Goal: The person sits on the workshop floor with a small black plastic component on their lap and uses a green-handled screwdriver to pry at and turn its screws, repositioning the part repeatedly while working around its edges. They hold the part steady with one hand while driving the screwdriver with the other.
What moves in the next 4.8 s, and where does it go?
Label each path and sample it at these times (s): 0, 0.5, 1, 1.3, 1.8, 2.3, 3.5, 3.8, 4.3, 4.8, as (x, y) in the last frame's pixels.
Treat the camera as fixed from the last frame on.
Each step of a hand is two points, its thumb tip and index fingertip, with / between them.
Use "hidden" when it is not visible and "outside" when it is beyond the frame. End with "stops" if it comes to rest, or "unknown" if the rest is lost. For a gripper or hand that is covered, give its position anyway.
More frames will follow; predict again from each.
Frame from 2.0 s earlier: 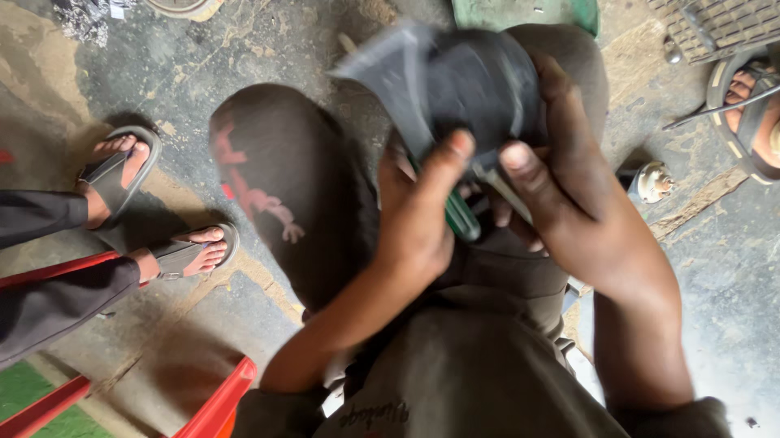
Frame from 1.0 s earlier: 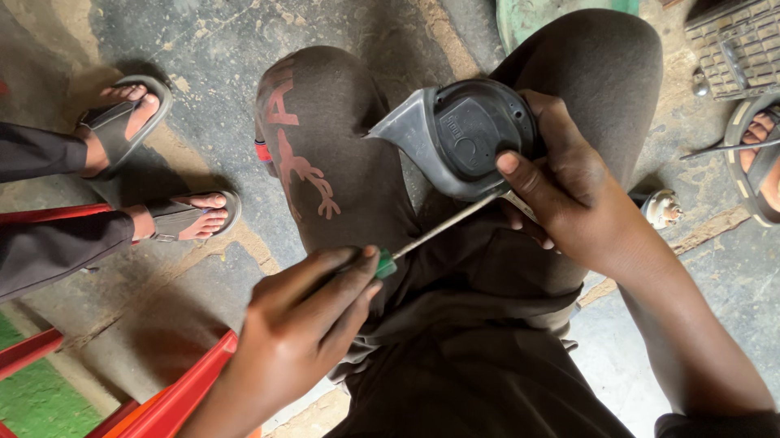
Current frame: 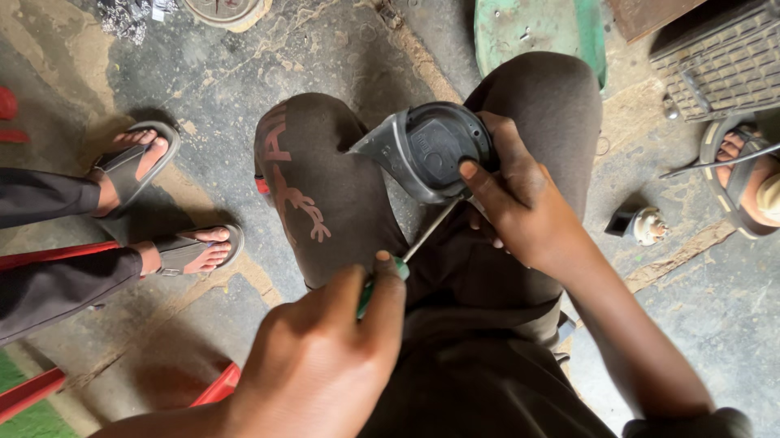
black plastic vehicle horn: (436, 150) (427, 144) (449, 171) (493, 190) (587, 156) (618, 93) (617, 146) (610, 141) stops
green-handled screwdriver: (403, 260) (432, 248) (388, 172) (501, 203) (532, 88) (627, 27) (617, 180) (606, 165) (606, 177) (614, 188)
small metal wrench: (479, 208) (478, 204) (540, 221) (592, 236) (724, 273) (691, 105) (633, 213) (628, 197) (637, 197) (646, 184)
left hand: (365, 318)/(382, 262) (420, 323)/(399, 296) (406, 204)/(369, 163) (473, 249)/(473, 182) (550, 251)/(572, 125) (616, 148)/(614, 29) (581, 189)/(612, 148) (581, 189)/(605, 141) (579, 192)/(597, 150) (574, 189)/(597, 160)
right hand: (463, 167)/(466, 121) (462, 157)/(460, 117) (481, 192)/(481, 149) (518, 222)/(531, 175) (694, 302)/(715, 250) (654, 134)/(674, 81) (624, 226)/(630, 216) (633, 218)/(638, 201) (648, 209)/(636, 207) (676, 204)/(648, 187)

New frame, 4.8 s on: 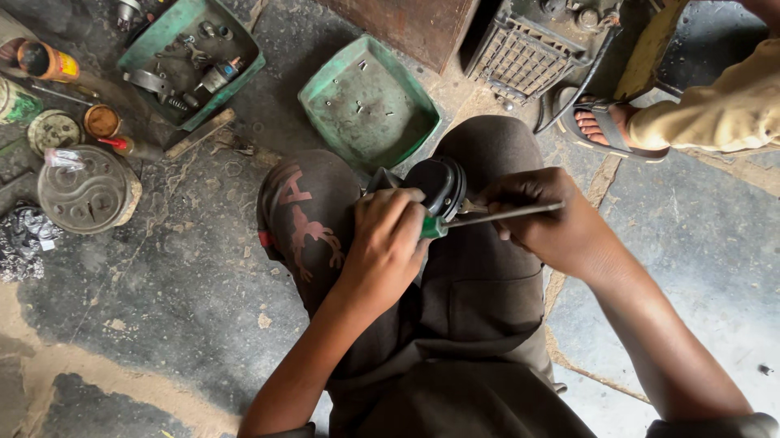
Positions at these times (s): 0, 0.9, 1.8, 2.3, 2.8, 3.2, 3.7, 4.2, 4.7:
black plastic vehicle horn: (433, 190) (420, 203) (425, 215) stops
green-handled screwdriver: (453, 224) (452, 243) (445, 245) (412, 244) (365, 275) (367, 267) (369, 259) (387, 258) (376, 256)
small metal wrench: (477, 208) (475, 247) (481, 254) (478, 248) stops
left hand: (428, 237)/(424, 212) (414, 245)/(419, 229) (444, 263)/(425, 238) (411, 267)/(404, 267) (354, 300)/(346, 269) (353, 292)/(345, 259) (320, 281)/(339, 245) (329, 289)/(341, 267) (362, 277)/(344, 266)
right hand: (505, 213)/(479, 209) (467, 248)/(464, 233) (480, 264)/(472, 240) (482, 264)/(474, 243) (484, 260)/(474, 240) (485, 255)/(475, 235) stops

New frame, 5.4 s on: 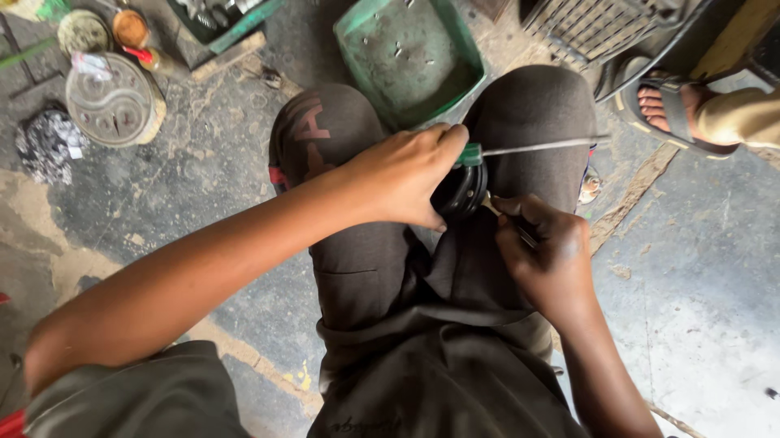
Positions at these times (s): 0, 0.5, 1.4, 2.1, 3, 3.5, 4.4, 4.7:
black plastic vehicle horn: (458, 191) (453, 162) (423, 199) stops
green-handled screwdriver: (485, 153) (474, 114) (385, 222) (389, 213) (427, 211) (451, 212) (517, 217) (529, 198)
small metal wrench: (503, 217) (503, 166) (497, 207) (489, 206) (487, 203) (483, 203) hidden hidden
left hand: (436, 230)/(454, 137) (445, 207)/(433, 89) (368, 250)/(354, 209) (323, 240)/(381, 204) (365, 260)/(369, 252) (410, 260)/(410, 231) (562, 237)/(521, 244) (587, 235)/(541, 243)
right hand: (507, 226)/(500, 206) (515, 180)/(496, 162) (496, 217)/(485, 204) (492, 213)/(479, 196) (490, 210)/(475, 192) (487, 212)/(475, 195) (568, 251)/(509, 256) (557, 190)/(527, 216)

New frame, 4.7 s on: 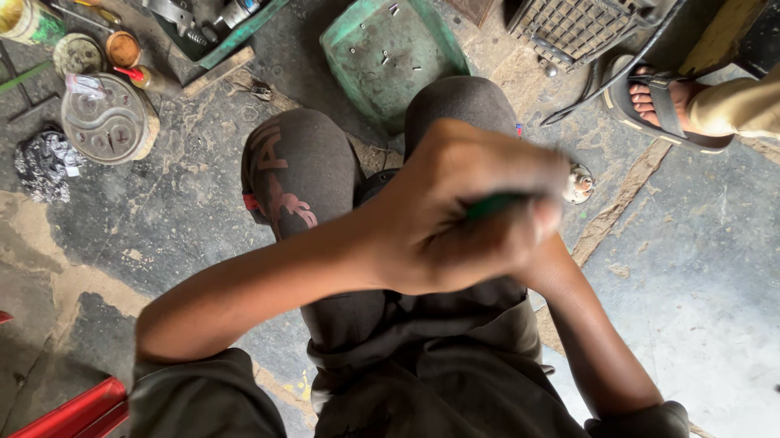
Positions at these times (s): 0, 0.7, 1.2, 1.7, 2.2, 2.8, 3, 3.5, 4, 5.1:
black plastic vehicle horn: (379, 185) (379, 185) (379, 185) (420, 224) (440, 216) (444, 210) (434, 210) (457, 207) (449, 213) (431, 219)
green-handled screwdriver: (492, 204) (423, 260) (392, 285) (405, 232) (431, 226) (446, 222) (439, 223) (460, 220) (447, 220) (456, 245)
small metal wrench: hidden hidden (431, 218) (459, 227) (491, 216) (512, 193) (506, 195) (528, 186) (521, 187) (485, 214)
left hand: (542, 241)/(512, 249) (500, 234)/(472, 242) (440, 264)/(412, 212) (426, 258)/(404, 200) (459, 253)/(427, 203) (472, 249)/(441, 204) (468, 249)/(434, 206) (486, 244)/(455, 201) (481, 247)/(450, 193) (476, 266)/(443, 232)
right hand: (525, 195)/(501, 221) (460, 239)/(461, 231) (437, 233)/(425, 213) (464, 242)/(452, 220) (495, 231)/(485, 211) (524, 203)/(506, 190) (521, 204)/(498, 188) (549, 201)/(526, 185) (533, 201)/(518, 185) (500, 238)/(479, 216)

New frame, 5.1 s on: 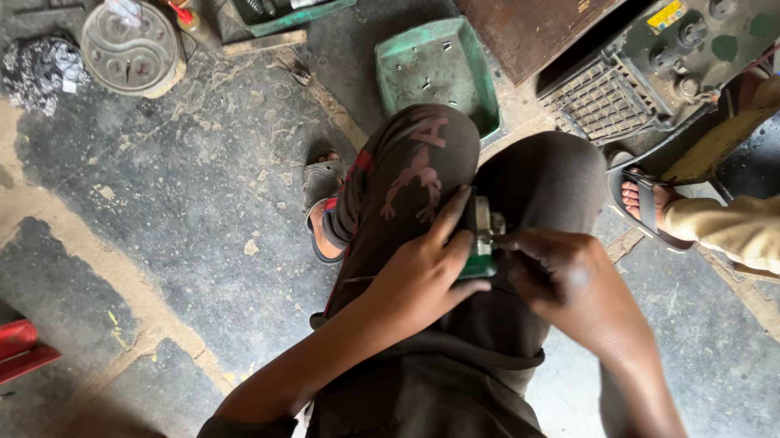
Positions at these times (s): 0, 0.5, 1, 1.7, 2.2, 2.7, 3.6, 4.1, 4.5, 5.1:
black plastic vehicle horn: (477, 231) (486, 227) (482, 223) (479, 223) (488, 218) (484, 221) (467, 216) (482, 217) stops
green-handled screwdriver: (470, 266) (476, 236) (473, 223) (478, 221) (489, 233) (480, 208) (454, 226) (468, 216) (473, 213) (477, 215)
small metal wrench: (507, 245) (518, 234) (519, 217) hidden hidden hidden (493, 206) (509, 205) (525, 203) hidden
left hand: (483, 290)/(463, 251) (476, 272)/(478, 215) (478, 264)/(473, 206) (482, 260)/(487, 199) (498, 263)/(494, 205) (491, 244)/(484, 190) (469, 253)/(470, 210) (484, 237)/(488, 171) (489, 233)/(489, 168) (491, 233)/(484, 197)
right hand: (515, 269)/(501, 245) (529, 253)/(509, 232) (518, 227)/(505, 200) (508, 225)/(500, 201) (528, 237)/(525, 237) (515, 217)/(509, 184) (496, 222)/(490, 199) (518, 225)/(512, 210) (522, 213)/(521, 200) (528, 215)/(518, 171)

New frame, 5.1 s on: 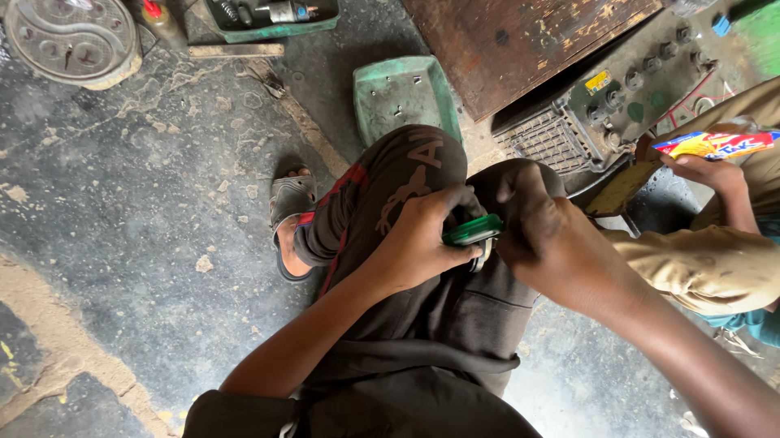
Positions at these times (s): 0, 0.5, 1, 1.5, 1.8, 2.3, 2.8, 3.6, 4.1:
green-handled screwdriver: (467, 232) (452, 241) (371, 227) (383, 224) (378, 231) (393, 233) (394, 224) (411, 232) (412, 239)
small metal wrench: hidden hidden (502, 242) (512, 246) (510, 245) (513, 250) (513, 250) (525, 255) (523, 249)
left hand: (479, 249)/(475, 217) (450, 256)/(430, 235) (337, 221)/(334, 213) (342, 214)/(343, 212) (360, 234)/(345, 219) (375, 238)/(374, 219) (380, 237)/(367, 211) (369, 212)/(354, 222) (362, 229)/(352, 237)
right hand: (514, 234)/(507, 195) (499, 241)/(497, 200) (512, 247)/(514, 209) (519, 247)/(529, 217) (513, 249)/(497, 220) (525, 252)/(521, 249) (514, 256)/(520, 252) (531, 272)/(540, 262) (526, 257)/(530, 254)

